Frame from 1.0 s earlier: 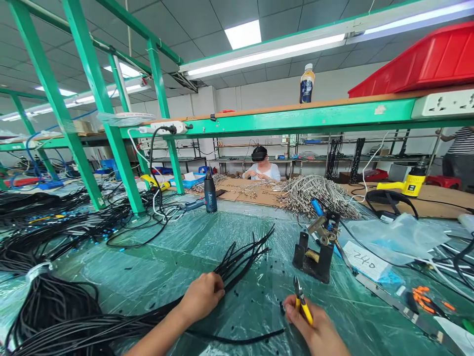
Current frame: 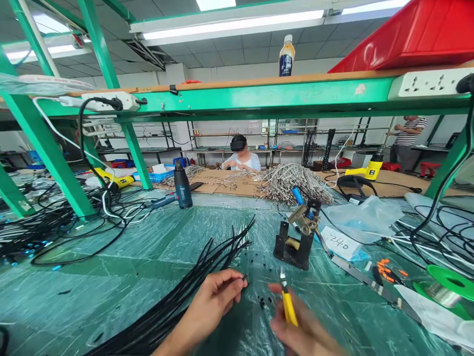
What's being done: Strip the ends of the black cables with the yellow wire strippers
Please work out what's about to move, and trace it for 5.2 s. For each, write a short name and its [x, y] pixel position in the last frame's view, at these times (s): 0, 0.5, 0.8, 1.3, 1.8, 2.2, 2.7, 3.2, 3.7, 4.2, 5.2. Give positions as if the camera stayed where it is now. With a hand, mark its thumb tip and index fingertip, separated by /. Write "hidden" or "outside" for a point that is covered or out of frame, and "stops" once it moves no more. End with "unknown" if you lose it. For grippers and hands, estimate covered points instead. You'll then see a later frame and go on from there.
yellow-handled wire strippers: [273, 314] [266, 320] [265, 322] [264, 322] [265, 320] [265, 318] [265, 319] [266, 315] stops
thin black cable: [226, 289] [225, 298] [226, 300] [225, 302] [225, 300] [224, 303] [223, 304] [224, 302] [219, 295] [220, 299] [221, 302]
left hand: [248, 280]/[247, 291] [248, 291]/[247, 315] [249, 295]/[244, 322] [249, 297]/[246, 321] [247, 295]/[248, 309] [246, 299]/[249, 315] [248, 300]/[241, 329] [248, 297]/[248, 317] [242, 287]/[248, 296] [245, 291]/[247, 308] [246, 291]/[247, 314]

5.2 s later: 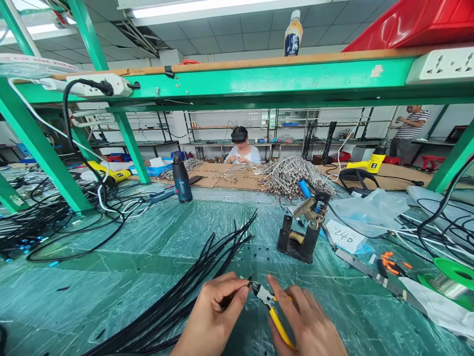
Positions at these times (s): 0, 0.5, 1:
yellow-handled wire strippers: [271, 308] [271, 313] [286, 293]
right hand: [278, 318]/[270, 279] [266, 341]/[256, 302] [280, 312]/[266, 290]

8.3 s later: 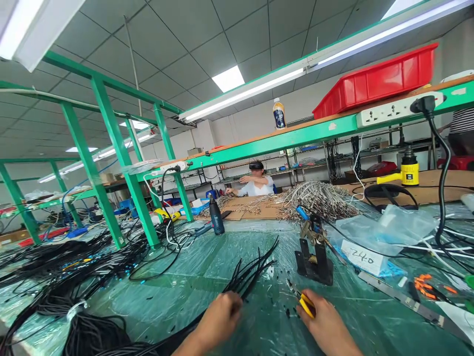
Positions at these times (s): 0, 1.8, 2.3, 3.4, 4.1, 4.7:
yellow-handled wire strippers: [302, 300] hidden [271, 295] stops
left hand: [239, 305]/[242, 305] [252, 271]/[256, 276] [252, 276]/[257, 274] [251, 276]/[255, 272] [253, 277]/[256, 283] [252, 277]/[254, 289]

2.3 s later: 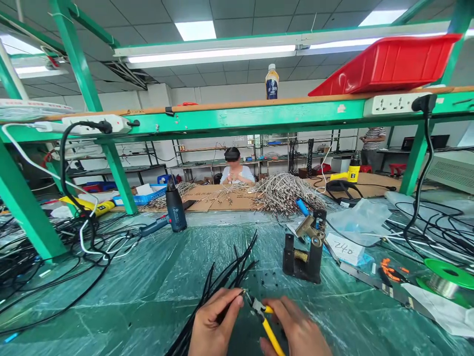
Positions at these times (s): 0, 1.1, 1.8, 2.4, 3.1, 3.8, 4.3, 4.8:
thin black cable: [223, 312] [224, 320] [224, 323] [224, 322] [225, 323] [223, 314] [225, 323] [222, 321]
left hand: [244, 302]/[249, 297] [243, 304]/[249, 297] [246, 306]/[251, 314] [247, 309]/[249, 327] [248, 309]/[247, 332] [241, 298]/[240, 328] [247, 307]/[248, 332] [243, 305]/[245, 328]
right hand: [273, 342]/[262, 307] [272, 347]/[260, 310] [271, 343]/[259, 306] [276, 339]/[259, 307] [279, 337]/[267, 326] [270, 347]/[258, 308] stops

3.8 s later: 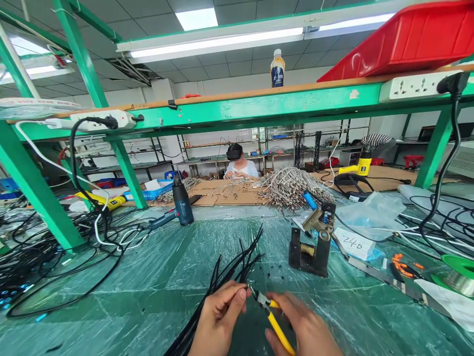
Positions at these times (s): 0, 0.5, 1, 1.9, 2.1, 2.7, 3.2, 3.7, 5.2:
thin black cable: [230, 304] [232, 312] [228, 311] [231, 312] [232, 312] [231, 315] [232, 314] [231, 315] [226, 310]
left hand: [247, 289]/[247, 318] [253, 298]/[254, 321] [249, 296]/[251, 318] [254, 301]/[260, 302] [253, 301]/[259, 304] [252, 300]/[260, 302] [251, 301]/[258, 303] [250, 302]/[256, 305] [246, 293]/[250, 310]
right hand: [276, 336]/[264, 299] [279, 335]/[266, 297] [278, 335]/[265, 296] [278, 335]/[264, 297] [278, 336]/[264, 299] [277, 337]/[263, 299] [279, 334]/[263, 301] [280, 327]/[265, 292] [282, 322]/[268, 289]

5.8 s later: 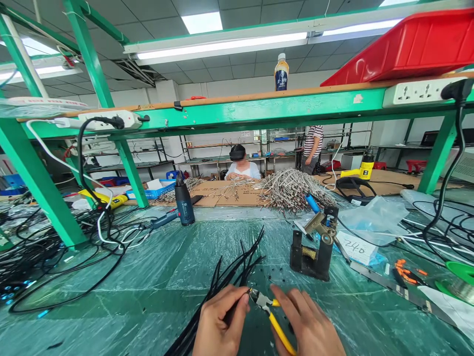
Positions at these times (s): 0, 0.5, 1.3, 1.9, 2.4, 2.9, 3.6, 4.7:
yellow-handled wire strippers: [270, 312] [269, 313] [270, 312] [268, 317] [275, 307] [284, 296] [272, 312] hidden
thin black cable: [230, 313] [230, 313] [230, 316] [227, 307] [229, 309] [237, 317] [237, 325] [232, 311]
left hand: [250, 297]/[254, 310] [248, 297]/[252, 312] [249, 298]/[253, 312] [248, 289]/[248, 313] [247, 291]/[252, 306] [252, 298]/[258, 309] [249, 289]/[254, 292] [248, 290]/[253, 293]
right hand: [289, 331]/[270, 288] [291, 334]/[270, 287] [291, 331]/[271, 284] [265, 348]/[258, 311] unknown

